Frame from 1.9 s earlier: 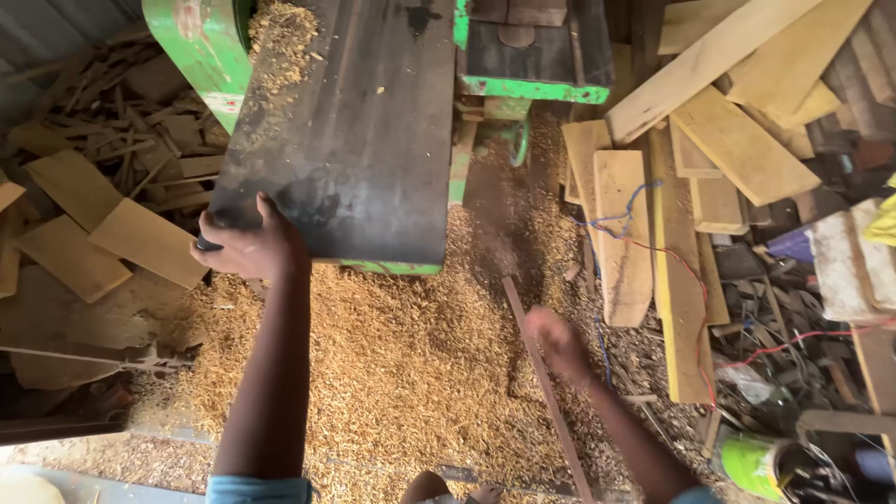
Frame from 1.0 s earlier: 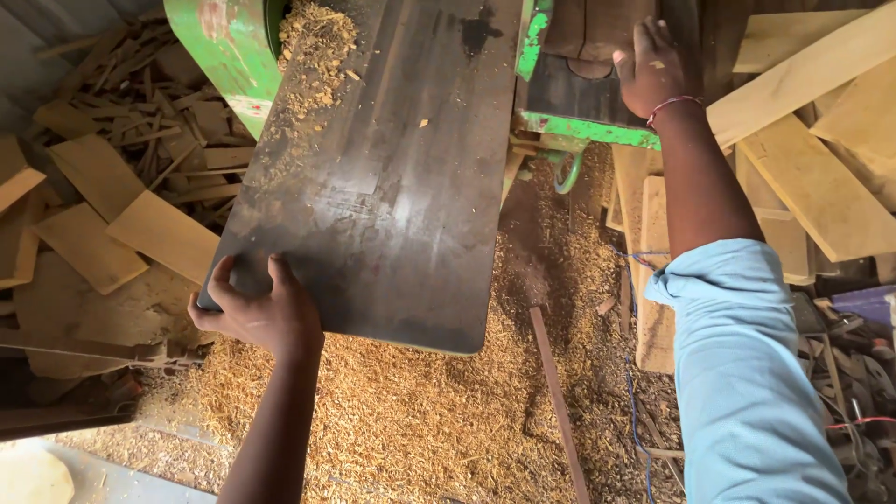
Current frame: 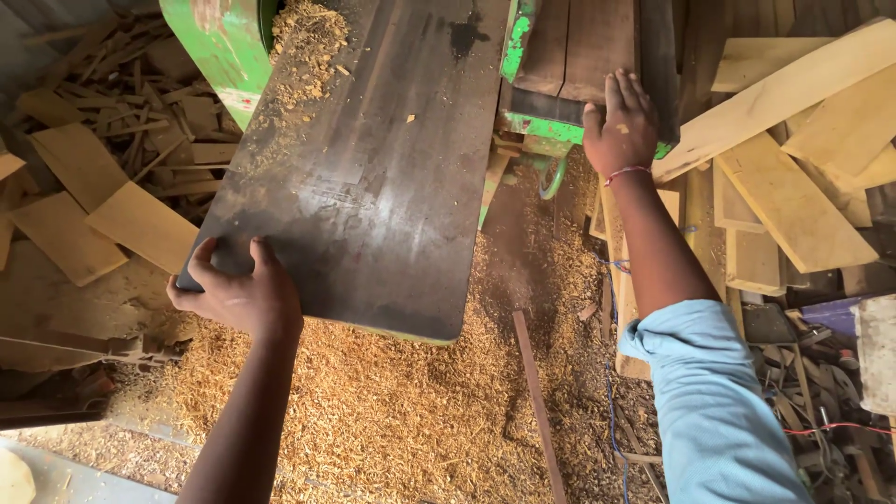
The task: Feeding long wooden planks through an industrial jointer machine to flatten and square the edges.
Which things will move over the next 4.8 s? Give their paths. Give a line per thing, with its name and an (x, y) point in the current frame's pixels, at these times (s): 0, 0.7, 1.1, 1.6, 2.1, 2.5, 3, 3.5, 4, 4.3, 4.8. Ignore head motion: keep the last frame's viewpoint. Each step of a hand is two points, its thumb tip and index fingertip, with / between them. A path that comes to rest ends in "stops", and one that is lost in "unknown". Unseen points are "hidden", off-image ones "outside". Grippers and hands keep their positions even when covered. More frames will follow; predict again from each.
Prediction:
wide reddish-brown plank: (601, 46) (597, 53) (600, 54) (597, 51) (605, 53) (612, 74) (630, 74) (619, 73) (615, 95) (612, 100) (607, 126)
narrow tapered brown wood strip: (546, 45) (540, 51) (541, 53) (540, 50) (546, 50) (558, 69) (576, 68) (565, 69) (559, 89) (557, 96) (552, 122)
left hand: (254, 243)/(205, 244) (254, 245)/(205, 246) (255, 240)/(206, 241) (254, 238)/(209, 238) (266, 225)/(221, 225) (273, 219)/(227, 215) (284, 221)/(241, 219) stops
right hand: (594, 105)/(614, 74) (587, 130)/(608, 93) (590, 141)/(611, 100) (584, 141)/(604, 100) (585, 147)/(609, 110) (642, 119)/(656, 135) (635, 112)/(648, 120) (636, 108)/(647, 101) (627, 136)/(645, 126) (624, 146)/(646, 134) (614, 183)/(635, 169)

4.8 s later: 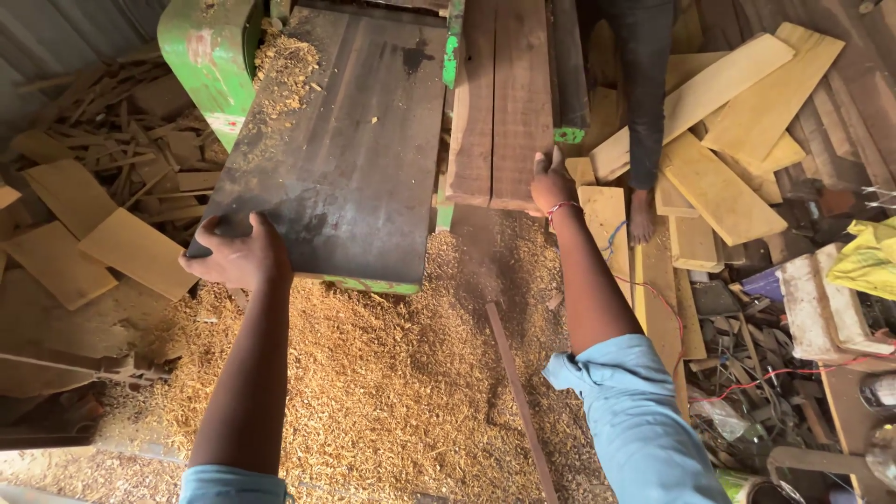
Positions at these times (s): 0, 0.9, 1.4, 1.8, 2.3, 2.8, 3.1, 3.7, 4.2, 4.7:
wide reddish-brown plank: (522, 104) (519, 127) (516, 148) (516, 160) (513, 174) (510, 194) (505, 199) (506, 210) (500, 216) (497, 216)
narrow tapered brown wood strip: (475, 104) (469, 128) (463, 147) (466, 158) (463, 172) (457, 191) (452, 196) (451, 210) (447, 216) (443, 217)
left hand: (253, 217)/(209, 222) (252, 213)/(209, 218) (249, 213)/(208, 220) (252, 215)/(209, 221) (247, 213)/(207, 218) (244, 215)/(203, 221) (244, 215)/(188, 219) (476, 313)/(433, 308) (473, 326)/(439, 325) (470, 330)/(432, 326)
right hand: (539, 153)/(557, 141) (540, 196)/(560, 178) (541, 232)/(561, 211) (543, 267)/(563, 241) (542, 291)/(562, 268) (541, 323)/(561, 295) (533, 324)/(555, 297) (533, 314)/(553, 286) (532, 327)/(549, 297) (535, 341)/(549, 308)

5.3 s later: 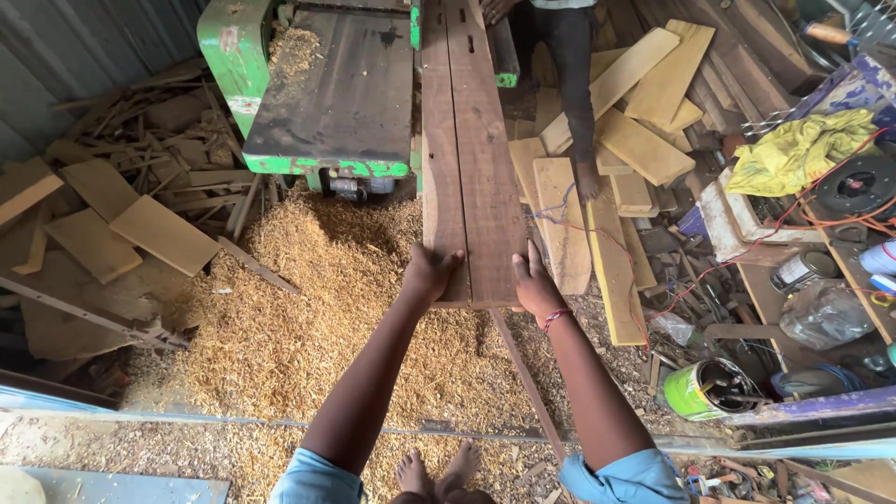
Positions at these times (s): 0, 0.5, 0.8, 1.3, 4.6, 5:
wide reddish-brown plank: (482, 151) (492, 157) (490, 157) (486, 163) (505, 118) (493, 71)
narrow tapered brown wood strip: (440, 151) (460, 158) (459, 159) (451, 167) hidden (443, 437)
right hand: (514, 257)/(528, 239) (523, 267)/(533, 244) (519, 274)/(533, 251) (520, 279)/(531, 255) (562, 158)/(555, 169) (462, 400)/(473, 424)

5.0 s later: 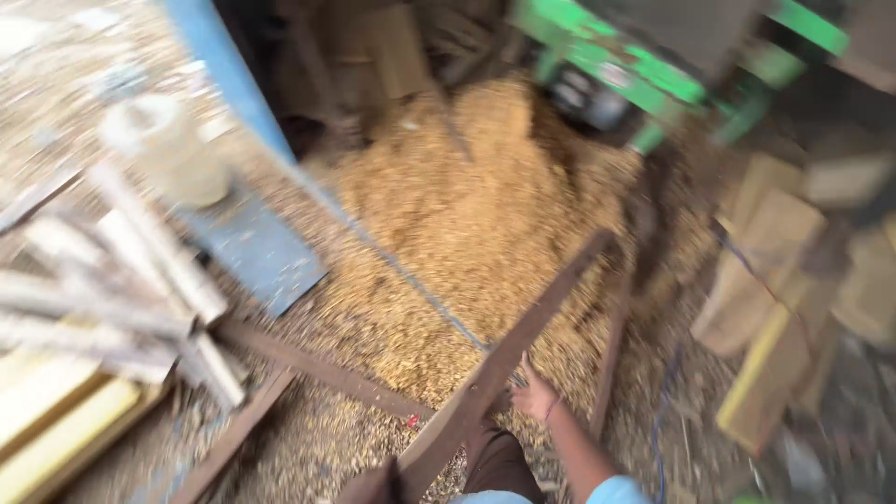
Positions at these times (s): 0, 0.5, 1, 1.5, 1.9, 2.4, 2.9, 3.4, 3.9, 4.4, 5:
narrow tapered brown wood strip: (497, 364) (444, 446) outside outside outside outside outside outside outside hidden hidden
left hand: (405, 503)/(395, 473) outside outside outside outside outside (293, 431)/(292, 427) outside (346, 393)/(341, 381) (343, 262)/(327, 258) (481, 20)/(465, 7)
right hand: (534, 354)/(526, 380) (438, 421)/(431, 430) outside outside outside (461, 388)/(467, 389) (481, 390)/(487, 391) (488, 410)/(491, 410) (521, 438)/(524, 446) (517, 330)/(520, 340) (493, 284)/(490, 298)

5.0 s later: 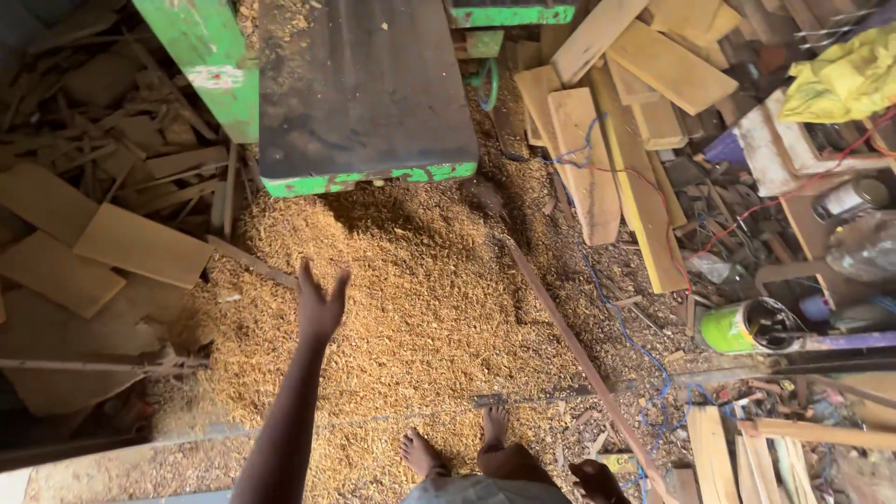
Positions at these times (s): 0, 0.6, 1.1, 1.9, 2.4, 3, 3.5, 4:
left hand: (345, 274)/(297, 263) (302, 93)/(273, 108) (265, 102)/(264, 130) (266, 93)/(233, 122) (268, 99)/(235, 126) (270, 95)/(260, 119) stops
right hand: (566, 462)/(570, 471) (565, 471)/(572, 483) (563, 431)/(562, 435) (568, 429)/(570, 437) (574, 417)/(580, 427) (570, 415)/(580, 431) (603, 400)/(593, 403) (574, 408)/(571, 410)

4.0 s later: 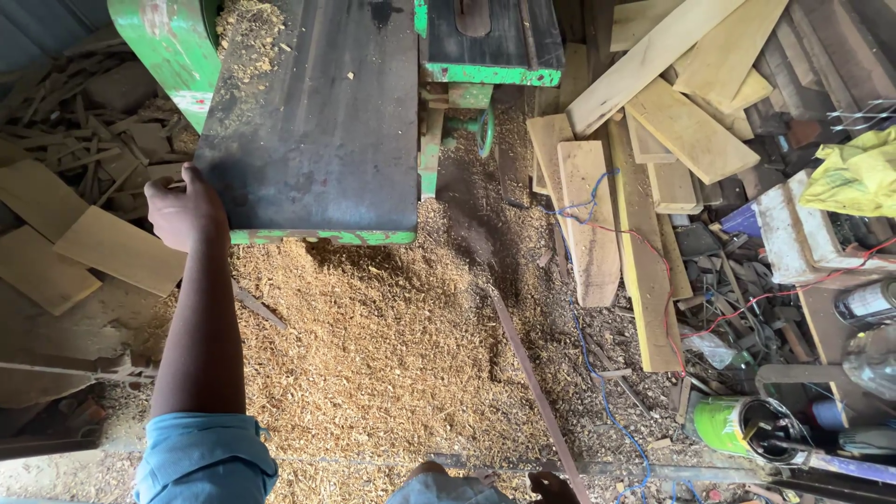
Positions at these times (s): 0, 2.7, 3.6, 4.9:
left hand: (186, 167)/(174, 187) (202, 160)/(191, 178) (197, 150)/(191, 166) (218, 148)/(211, 161)
right hand: (529, 473)/(528, 474) (518, 459)/(515, 460) (479, 93)/(495, 64) (443, 40)/(472, 8)

